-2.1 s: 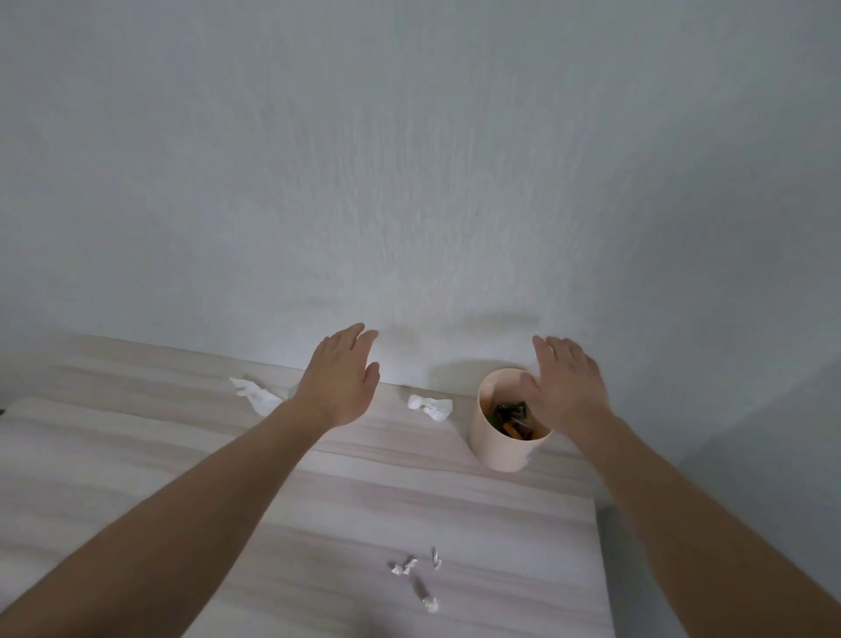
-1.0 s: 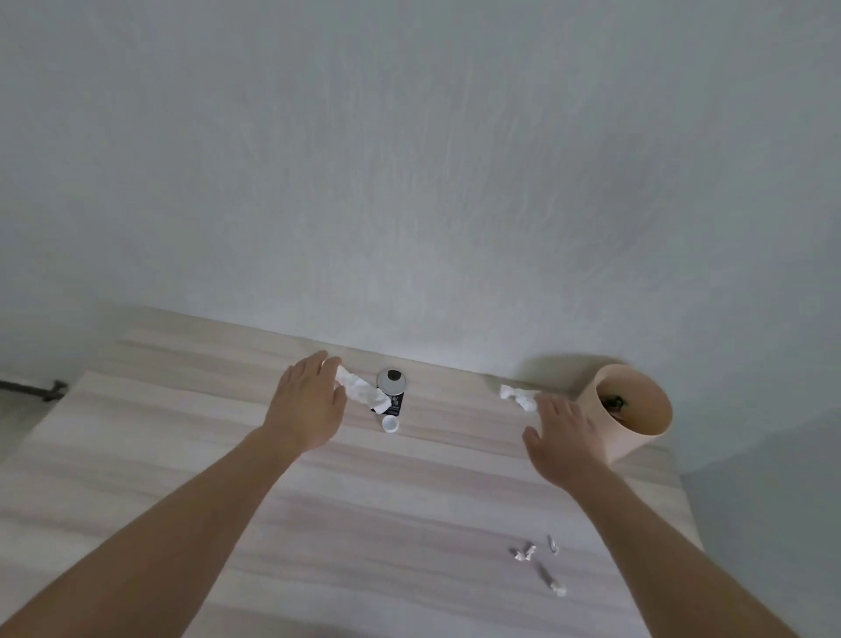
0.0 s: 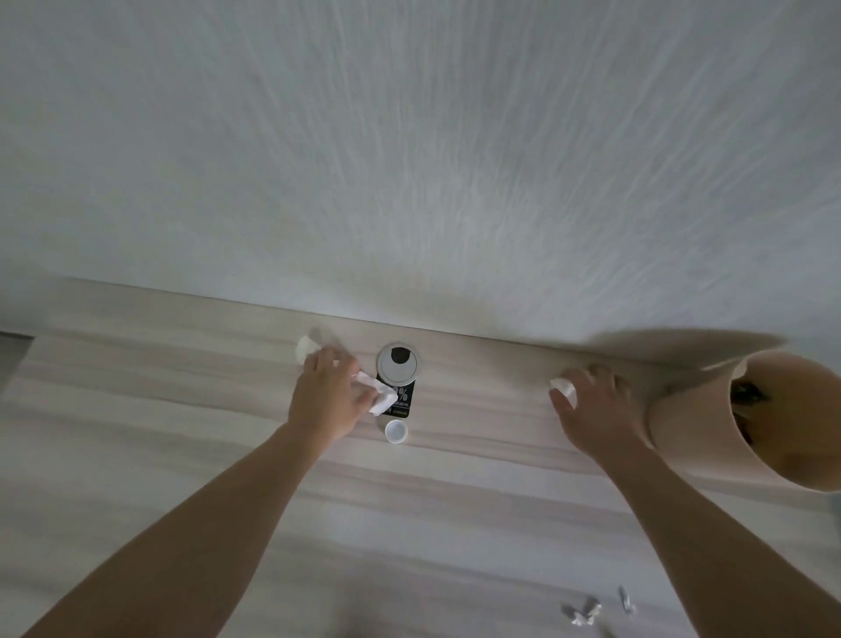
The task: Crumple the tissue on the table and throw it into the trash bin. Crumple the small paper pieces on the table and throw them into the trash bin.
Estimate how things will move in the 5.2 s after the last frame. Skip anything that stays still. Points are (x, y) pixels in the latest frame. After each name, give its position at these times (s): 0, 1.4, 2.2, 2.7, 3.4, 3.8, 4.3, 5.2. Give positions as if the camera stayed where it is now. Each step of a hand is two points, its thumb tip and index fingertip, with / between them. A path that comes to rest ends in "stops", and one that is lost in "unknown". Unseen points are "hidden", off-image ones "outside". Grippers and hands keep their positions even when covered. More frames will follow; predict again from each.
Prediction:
white bottle cap: (397, 431) (397, 431) (398, 454) (405, 539) outside hidden hidden hidden
left hand: (368, 396)/(351, 381) (391, 446)/(385, 399) (402, 462)/(394, 449) (413, 551)/(407, 544) outside/(529, 611) outside/(579, 587) (586, 634)/(581, 608) (588, 628)/(583, 598)
right hand: (555, 395)/(563, 384) (573, 455)/(574, 438) (581, 482)/(583, 457) (659, 627)/(664, 587) outside outside outside outside/(653, 618)

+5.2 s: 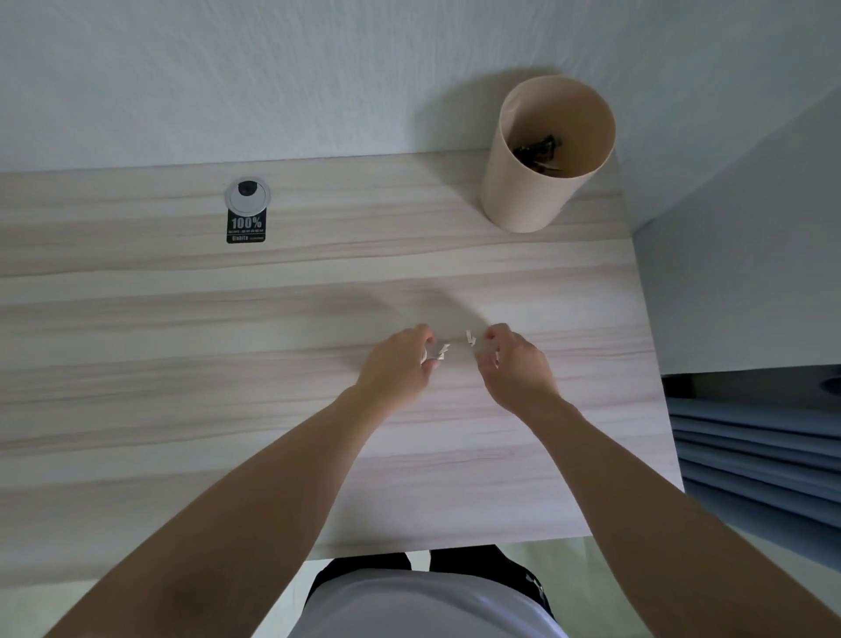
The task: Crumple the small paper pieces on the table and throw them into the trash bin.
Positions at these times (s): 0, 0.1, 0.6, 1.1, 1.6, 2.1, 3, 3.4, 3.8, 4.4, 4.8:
white bottle cap: hidden hidden hidden (435, 350) (417, 345) (395, 330) (432, 154) (427, 141) (411, 110) (391, 116) (406, 102)
left hand: (434, 356)/(431, 339) (440, 359)/(436, 339) (440, 354)/(442, 343) (433, 349)/(440, 351) (416, 345)/(421, 343) (388, 330)/(399, 334) (426, 158)/(428, 164) (423, 140)/(426, 146) (405, 111)/(412, 115) (386, 117)/(390, 124) (398, 106)/(405, 114)
right hand: (485, 352)/(487, 339) (479, 348)/(482, 324) (477, 340)/(465, 336) (479, 339)/(475, 343) (492, 344)/(489, 348) (525, 319)/(522, 319) (641, 143)/(637, 146) (619, 85)/(611, 85) (583, 78)/(579, 77) (546, 87)/(555, 25) (579, 73)/(592, 5)

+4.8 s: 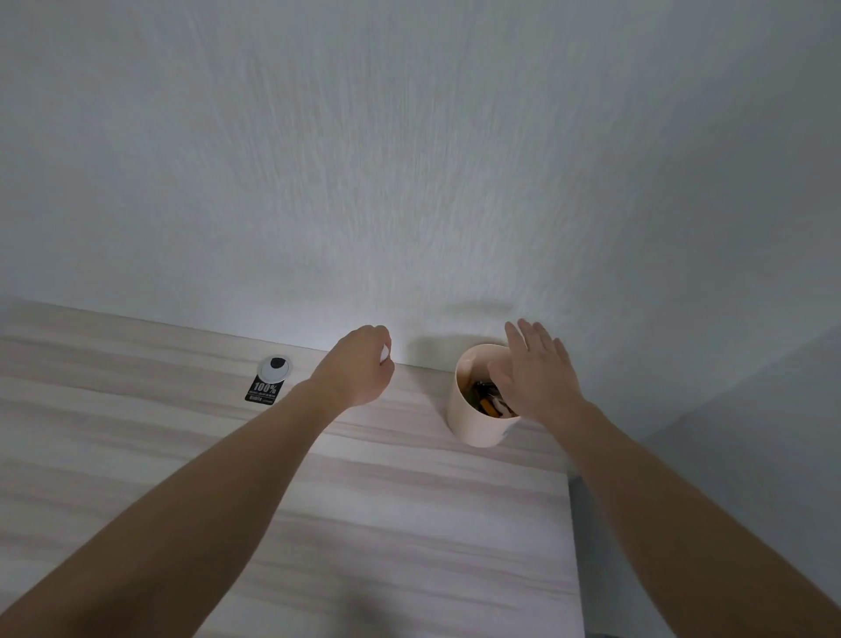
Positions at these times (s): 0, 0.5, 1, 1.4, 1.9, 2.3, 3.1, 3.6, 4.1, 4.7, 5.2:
white bottle cap: (384, 354) (475, 364) hidden hidden hidden hidden hidden hidden hidden hidden hidden
left hand: (378, 355)/(381, 361) (476, 364)/(477, 365) (525, 372)/(520, 347) (511, 371)/(501, 325) (511, 372)/(513, 326) (503, 361)/(497, 309) (365, 350)/(364, 314) (399, 369)/(408, 341) (435, 382)/(441, 368) (423, 375)/(428, 376) (419, 354)/(423, 366)
right hand: (496, 359)/(510, 322) (581, 385)/(598, 350) (616, 392)/(634, 364) (595, 386)/(608, 356) (606, 395)/(623, 362) (607, 396)/(623, 364) (527, 387)/(541, 358) (525, 388)/(547, 365) (544, 382)/(561, 361) (544, 378)/(560, 358) (553, 383)/(570, 363)

